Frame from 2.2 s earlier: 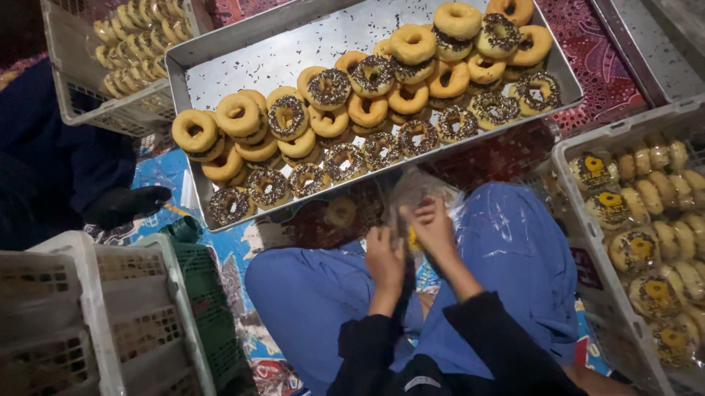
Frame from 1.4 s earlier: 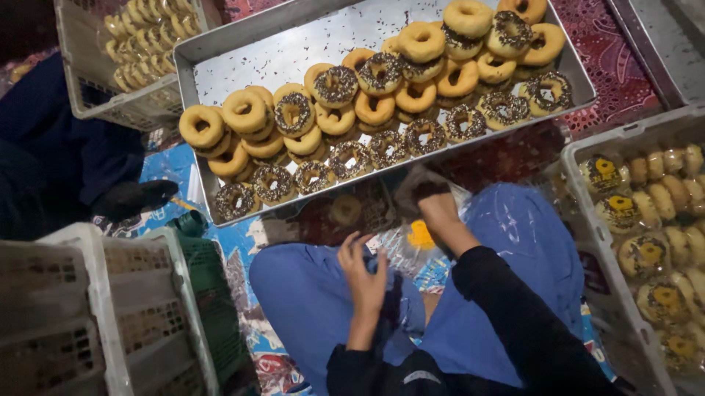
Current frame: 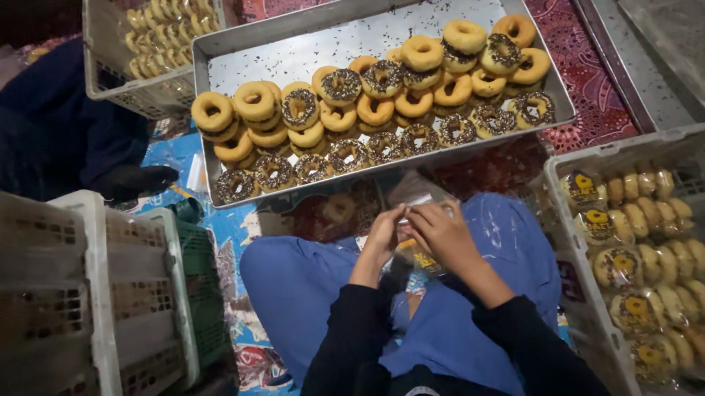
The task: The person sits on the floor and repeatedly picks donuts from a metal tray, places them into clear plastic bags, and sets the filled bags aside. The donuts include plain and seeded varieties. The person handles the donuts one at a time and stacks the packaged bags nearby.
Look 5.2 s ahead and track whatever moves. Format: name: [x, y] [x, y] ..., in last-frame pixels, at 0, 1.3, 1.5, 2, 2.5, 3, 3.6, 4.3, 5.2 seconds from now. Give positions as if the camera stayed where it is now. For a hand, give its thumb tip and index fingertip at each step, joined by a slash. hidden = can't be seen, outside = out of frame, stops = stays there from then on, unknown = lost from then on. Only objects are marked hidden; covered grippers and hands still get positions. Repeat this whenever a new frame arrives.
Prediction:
sprinkle-topped donut: [422, 52] [422, 52] [422, 52] [422, 52] [416, 117] [399, 241] [339, 248] [399, 298] [303, 248]
clear plastic bag with yellow logo: [416, 249] [416, 225] [444, 170] [321, 219] [314, 195] [327, 228] [334, 249] [396, 297] [303, 252]
left hand: [401, 207]/[413, 213] [418, 229]/[419, 219] [464, 236]/[466, 215] [295, 198]/[307, 201] [281, 186]/[298, 174] [289, 220]/[318, 184] [298, 248]/[309, 196] [388, 271]/[389, 252] [300, 276]/[285, 252]
right hand: [413, 234]/[410, 215] [421, 247]/[419, 228] [442, 205]/[440, 172] [400, 130]/[403, 136] [399, 140]/[429, 67] [393, 267]/[447, 205] [379, 269]/[388, 207] [391, 254]/[386, 232] [379, 256]/[384, 200]

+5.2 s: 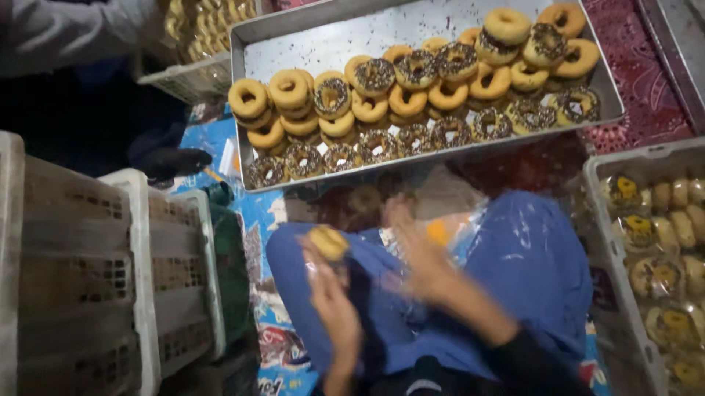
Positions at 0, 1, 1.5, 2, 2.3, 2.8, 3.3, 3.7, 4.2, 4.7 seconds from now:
sprinkle-topped donut: [327, 242] [336, 276] [347, 237] [358, 200] stops
sprinkle-topped donut: [507, 24] [507, 24] [507, 24] [507, 24] [507, 24] [507, 24] [507, 24] [499, 25] [468, 104] [453, 202]
clear plastic bag with yellow logo: [327, 245] [337, 279] [348, 238] [358, 200] stops
clear plastic bag with yellow logo: hidden hidden hidden [418, 256] [428, 247] [412, 265] [454, 176] [343, 180] [365, 167] [404, 188]
left hand: [322, 270]/[308, 246] [319, 276]/[317, 282] [355, 216]/[344, 219] [410, 210]/[429, 221] [407, 224]/[425, 231] [405, 240]/[418, 251] [481, 236]/[472, 193] [319, 160]/[328, 158] [344, 162]/[353, 154] [378, 196]/[374, 170]
right hand: [401, 255]/[408, 199] [375, 264]/[377, 270] [428, 182]/[440, 179] [424, 234]/[421, 217] [416, 261]/[424, 244] [409, 278]/[409, 259] [444, 207]/[447, 177] [455, 71]/[478, 63] [469, 137]/[514, 73] [449, 234]/[519, 165]

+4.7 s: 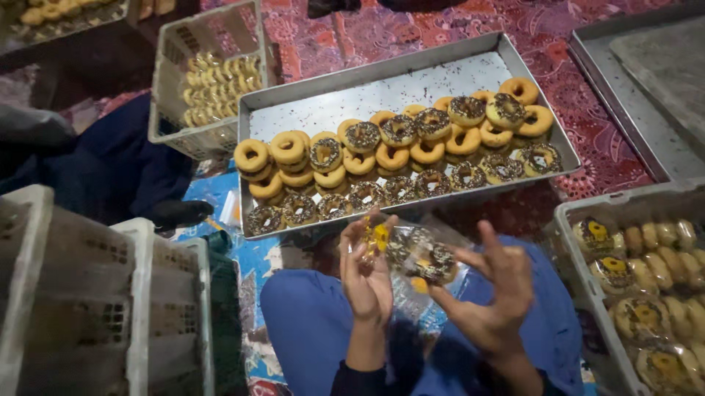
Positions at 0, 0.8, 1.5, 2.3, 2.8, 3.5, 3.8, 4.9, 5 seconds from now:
sprinkle-topped donut: [430, 262] [374, 272] [407, 323] [408, 340] [367, 301] [340, 323] [368, 289] [507, 308] [516, 306]
clear plastic bag with yellow logo: [391, 242] [354, 257] [406, 319] [410, 338] [368, 293] [341, 327] [367, 291] [499, 311] [508, 309]
left hand: [367, 250]/[363, 225] [364, 264]/[325, 219] [359, 282]/[362, 261] [395, 316]/[398, 310] [338, 315]/[322, 289] [320, 320]/[318, 323] [347, 292]/[338, 289] [487, 248]/[533, 289] [498, 251]/[541, 291]
right hand: [432, 287]/[489, 226] [400, 300]/[439, 252] [402, 311]/[395, 296] [419, 301]/[419, 284] [362, 317]/[381, 265] [356, 325]/[359, 325] [370, 289]/[378, 280] [524, 300]/[527, 276] [535, 314]/[533, 272]

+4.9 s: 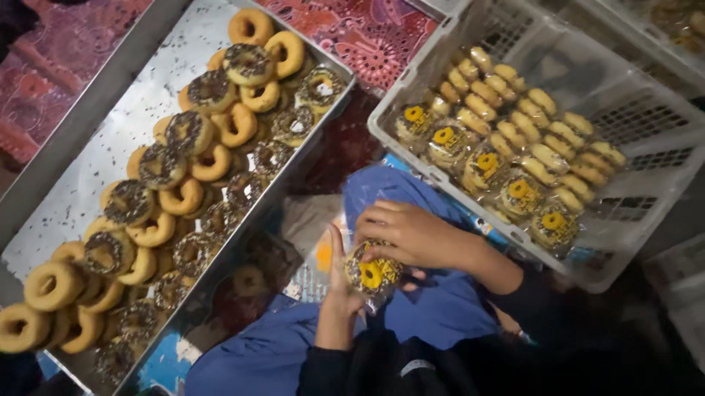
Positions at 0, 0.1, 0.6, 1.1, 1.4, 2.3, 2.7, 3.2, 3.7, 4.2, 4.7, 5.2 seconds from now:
sprinkle-topped donut: [371, 271] [377, 262] [427, 163] [438, 120] [443, 102] stops
clear plastic bag with yellow logo: [371, 274] [377, 265] [421, 163] [437, 118] [443, 99] stops
stack of clear plastic bags: [319, 244] [319, 244] [319, 244] [319, 244] [319, 244] [319, 244] [321, 251] [321, 250] [327, 254] [319, 263] [294, 299] outside
left hand: [324, 230]/[387, 228] [335, 224]/[395, 223] [320, 200]/[382, 192] [219, 354]/[245, 327] [246, 374]/[264, 352] [302, 326]/[310, 319] [320, 264]/[304, 275] [324, 258]/[311, 267] [324, 255]/[315, 266] [303, 264]/[298, 272] [293, 287]/[292, 286] outside
right hand: [368, 268]/[358, 243] [382, 273]/[358, 237] [425, 183]/[424, 140] [415, 120]/[423, 107] [312, 249]/[312, 242] [313, 243]/[309, 234] [325, 213]/[332, 202] [324, 209]/[331, 201] [322, 247]/[334, 233] [315, 260]/[334, 240] [302, 296]/[304, 279] [356, 280]/[352, 217]

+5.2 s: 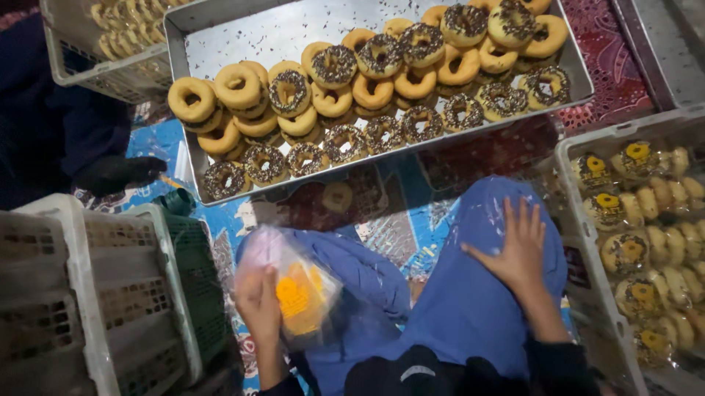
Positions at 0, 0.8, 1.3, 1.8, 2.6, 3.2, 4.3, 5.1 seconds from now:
stack of clear plastic bags: [289, 286] [275, 298] [285, 278] [354, 246] [385, 299] [386, 269] [383, 271] [396, 272]
left hand: [272, 267]/[277, 275] [246, 280]/[249, 277] [263, 273]/[258, 264] [337, 281]/[328, 213] [341, 287]/[389, 256] [347, 257]/[350, 231] [324, 286]/[382, 223] [381, 262]/[343, 230]
right hand: [458, 246]/[500, 193] [375, 211]/[401, 204] [350, 205]/[344, 209] [361, 279]/[351, 241] [377, 301]/[371, 273] [398, 267]/[396, 248] [377, 289]/[366, 270] [413, 266]/[402, 254]

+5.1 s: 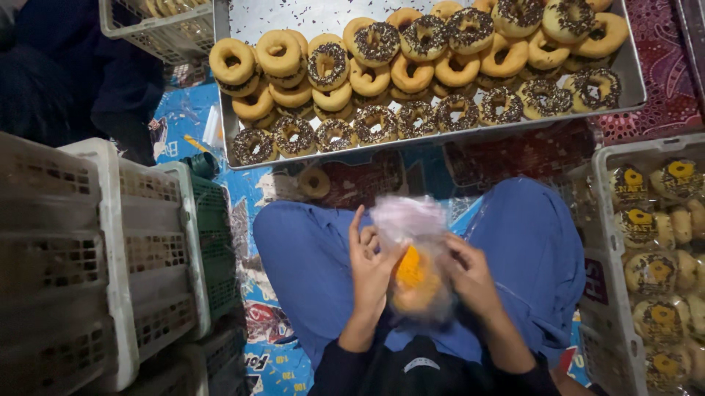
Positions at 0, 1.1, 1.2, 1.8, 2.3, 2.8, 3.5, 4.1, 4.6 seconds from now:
stack of clear plastic bags: [412, 261] [424, 336] [426, 325] [415, 299] [372, 281] [354, 268] [345, 256] [366, 252] [316, 277]
clear plastic bag with yellow logo: hidden hidden hidden hidden hidden [395, 235] [416, 221] [432, 210] [432, 210]
left hand: [402, 246]/[367, 210] [404, 309]/[445, 307] [402, 312]/[442, 315] [401, 270]/[423, 275] [355, 256]/[377, 246] [334, 251]/[354, 239] [330, 241]/[364, 227] [352, 235]/[352, 228] [292, 270]/[287, 264]
right hand: [434, 254]/[424, 241] [424, 339]/[417, 260] [425, 324]/[423, 247] [416, 284]/[413, 256] [378, 271]/[378, 257] [414, 204]/[415, 189] [430, 186]/[430, 184] [374, 243]/[385, 227] [343, 258]/[345, 247]

